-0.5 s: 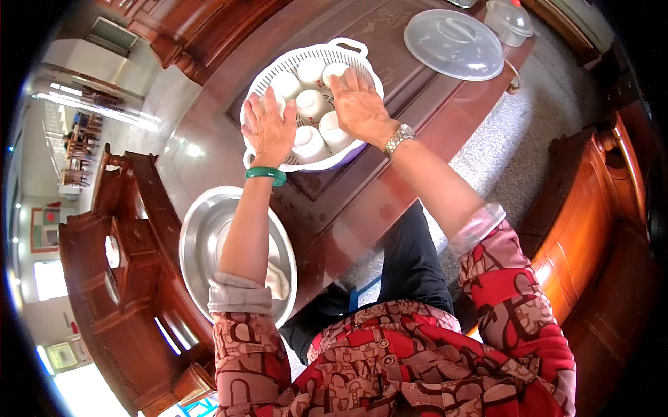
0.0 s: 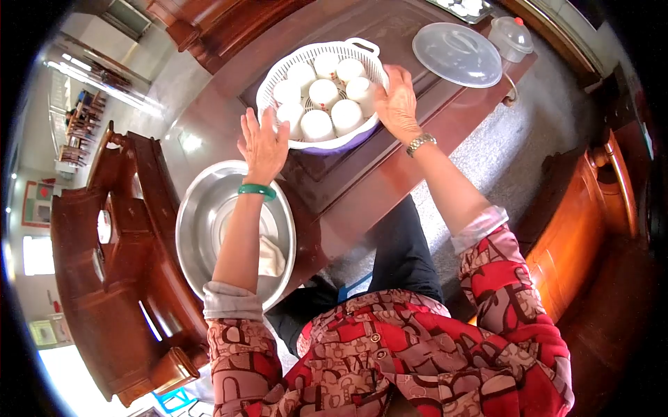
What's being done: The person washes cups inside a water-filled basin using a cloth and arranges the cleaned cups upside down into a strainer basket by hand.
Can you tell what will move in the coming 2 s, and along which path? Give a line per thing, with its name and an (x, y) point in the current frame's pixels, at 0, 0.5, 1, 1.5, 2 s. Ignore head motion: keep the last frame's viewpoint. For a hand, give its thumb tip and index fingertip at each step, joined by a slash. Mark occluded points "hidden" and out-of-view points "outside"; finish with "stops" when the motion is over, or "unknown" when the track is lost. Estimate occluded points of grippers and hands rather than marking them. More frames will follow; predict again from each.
left hand: (287, 125)/(268, 108) (294, 142)/(277, 124) (202, 251)/(175, 239) (214, 267)/(195, 260) (206, 264)/(198, 263)
right hand: (376, 83)/(382, 67) (374, 96)/(386, 95) (273, 188)/(274, 175) (272, 230)/(270, 217) (274, 231)/(280, 226)

